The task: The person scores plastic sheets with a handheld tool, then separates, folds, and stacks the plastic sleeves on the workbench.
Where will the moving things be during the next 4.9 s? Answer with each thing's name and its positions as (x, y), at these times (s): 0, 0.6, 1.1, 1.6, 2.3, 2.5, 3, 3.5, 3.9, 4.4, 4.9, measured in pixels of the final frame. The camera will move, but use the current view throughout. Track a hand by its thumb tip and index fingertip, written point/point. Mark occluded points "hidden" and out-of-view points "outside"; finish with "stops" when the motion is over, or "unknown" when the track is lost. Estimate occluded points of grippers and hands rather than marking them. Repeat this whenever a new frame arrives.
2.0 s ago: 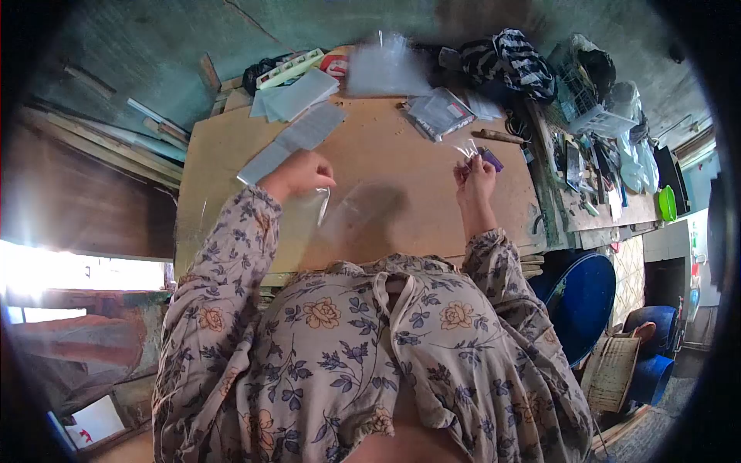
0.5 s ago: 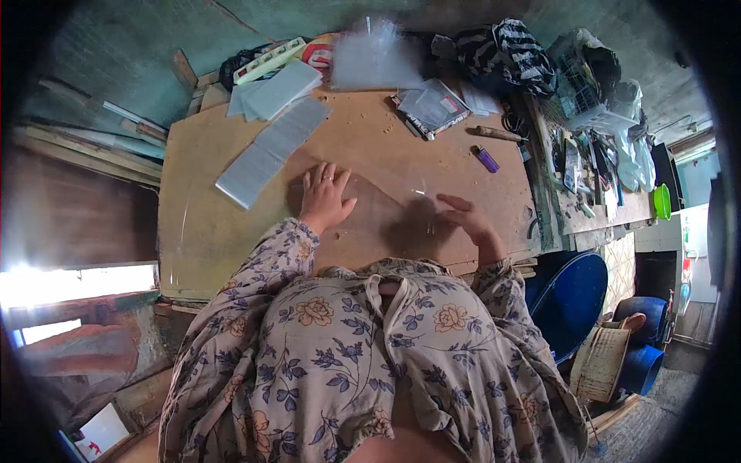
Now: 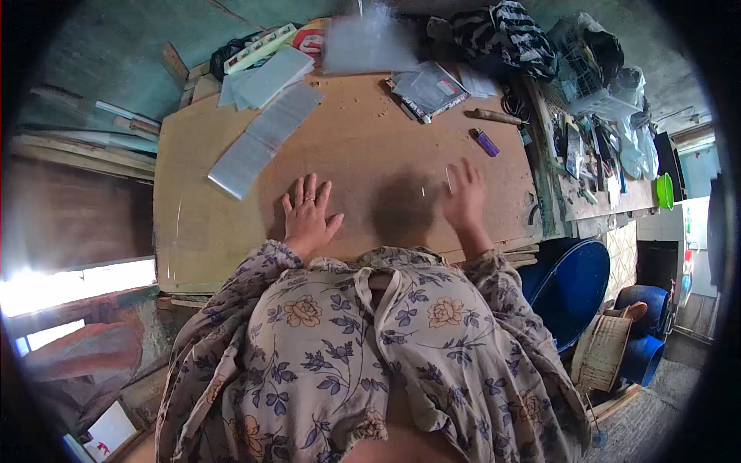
long clear plastic sleeve: (373, 203) (366, 189) stops
small clear plastic sheet: hidden hidden hidden (419, 92) (426, 88) (422, 81) (387, 138) (398, 177) (455, 191) (462, 206) (464, 200)
left hand: (335, 215)/(326, 182) (336, 190)/(325, 160) (327, 192)/(314, 160) (326, 197)/(313, 165) (323, 198)/(311, 166) (321, 200)/(310, 166) (372, 142)/(378, 145) (362, 161)/(367, 170) (359, 164)/(356, 138) (401, 192)/(413, 166) (416, 187)/(423, 161)
right hand: (445, 184)/(450, 165) (382, 180)/(388, 152) (420, 152)/(425, 128) (383, 112)/(386, 93) (438, 83)/(448, 78) (439, 80)/(444, 73) (398, 131)/(403, 134) (433, 172)/(436, 174) (470, 181)/(482, 171) (439, 215)/(447, 192) (448, 206)/(455, 183)

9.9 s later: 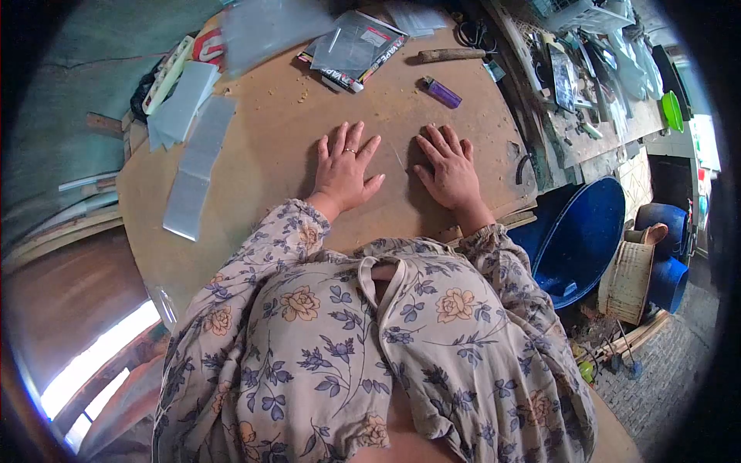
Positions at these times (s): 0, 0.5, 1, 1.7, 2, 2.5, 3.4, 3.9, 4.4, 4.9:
thin black curved scoring tool: (520, 167) (520, 167) (520, 167) (521, 169) (522, 165) (401, 149) (387, 146) (463, 127) (503, 140) (502, 137)
left hand: (376, 176)/(376, 135) (375, 157)/(369, 122) stops

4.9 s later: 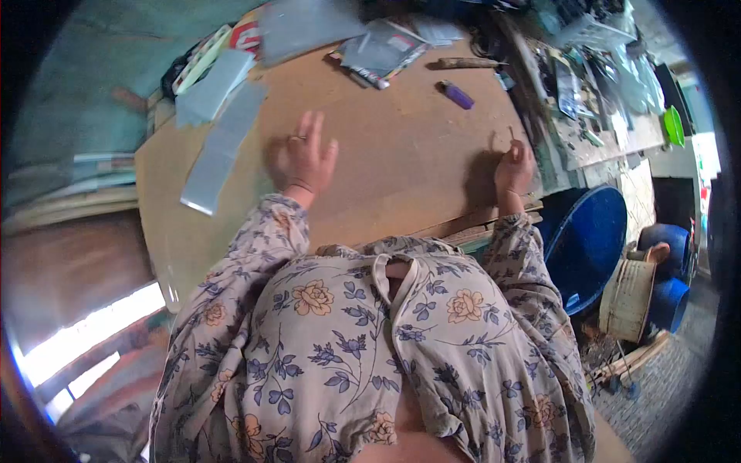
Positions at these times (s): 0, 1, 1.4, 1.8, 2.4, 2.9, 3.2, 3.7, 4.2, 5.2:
thin black curved scoring tool: (512, 138) (525, 145) (528, 146) (532, 144) (534, 143) (535, 144) (521, 130) (300, 171) (303, 175) (324, 152)
left hand: (336, 144)/(322, 114) (319, 193)/(323, 170) (288, 211)/(289, 191) (305, 193)/(302, 169) (288, 194)/(287, 175) (286, 192)/(286, 173) unknown
right hand: (514, 148)/(516, 141) (517, 150)/(523, 145) (522, 150)/(528, 144) (526, 151)/(532, 145) (529, 151)/(535, 144) (528, 150)/(534, 146) (520, 144)/(525, 134) (319, 171)/(315, 166) (320, 174)/(315, 170) (335, 157)/(338, 152)

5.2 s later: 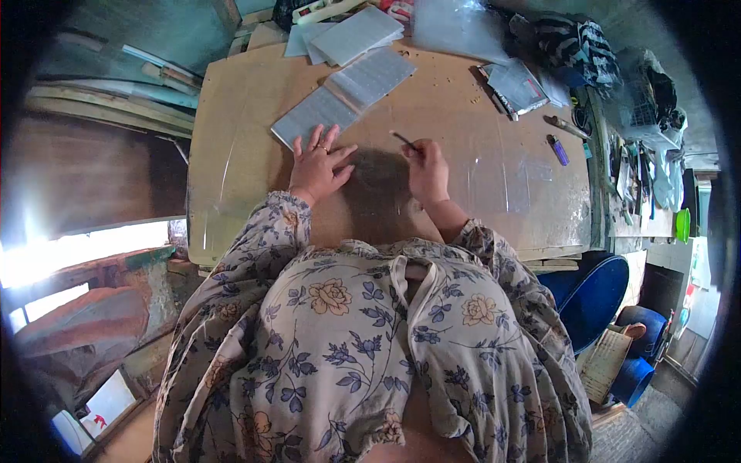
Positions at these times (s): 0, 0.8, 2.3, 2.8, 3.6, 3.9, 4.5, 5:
long clear plastic sleeve: (446, 179) (446, 179) (452, 169) (268, 102) (250, 153) (242, 154) (232, 144) (232, 144)
stack of long translucent plastic sleeves: (343, 97) (343, 97) (343, 97) (343, 97) (343, 97) (343, 103) (336, 97) (439, 130)
thin black curved scoring tool: (405, 141) (502, 137) hidden hidden hidden hidden hidden (590, 228)
left hand: (348, 168)/(353, 147) (367, 167)/(372, 142) (420, 150)/(417, 139) (171, 122)/(170, 120) (251, 210)/(244, 201) (248, 202)/(243, 198) (298, 161)/(256, 133) (393, 160)/(393, 148)
right hand: (410, 150)/(413, 146) (484, 145)/(490, 144) (506, 151)/(503, 146) outside (296, 75)/(292, 67) (317, 165)/(296, 152) (367, 95)/(339, 73) (500, 83)/(496, 77)

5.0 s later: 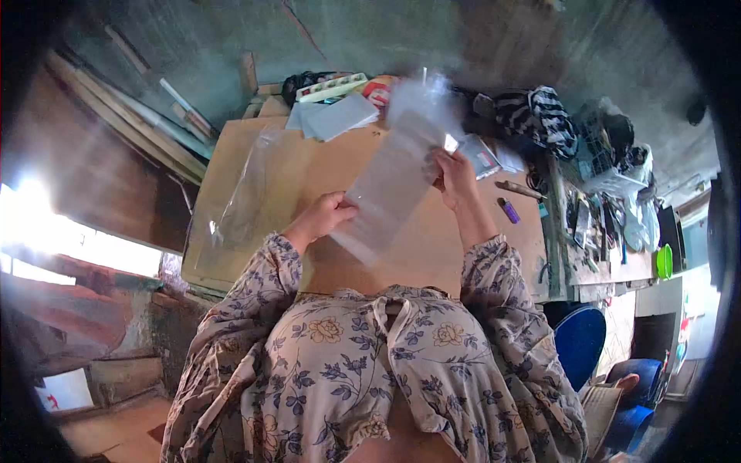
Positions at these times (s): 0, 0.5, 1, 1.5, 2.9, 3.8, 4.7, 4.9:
stack of long translucent plastic sleeves: (391, 191) (414, 186) (412, 190) (425, 191) (315, 163) stops
long clear plastic sleeve: hidden hidden hidden hidden (438, 213) (432, 193) (406, 229) (405, 227)
left hand: (355, 213)/(357, 206) (427, 182)/(427, 180) (405, 165)/(418, 170) (449, 212)/(431, 170) (435, 192)/(425, 148) (374, 168)/(372, 170) (375, 231)/(372, 217) (378, 239)/(377, 209)
right hand: (438, 151)/(435, 147) (420, 186)/(425, 187) (436, 188)/(433, 191) (432, 177)/(440, 181) (422, 151)/(434, 150) (505, 157)/(503, 163) (466, 236)/(468, 221) (446, 233)/(439, 222)

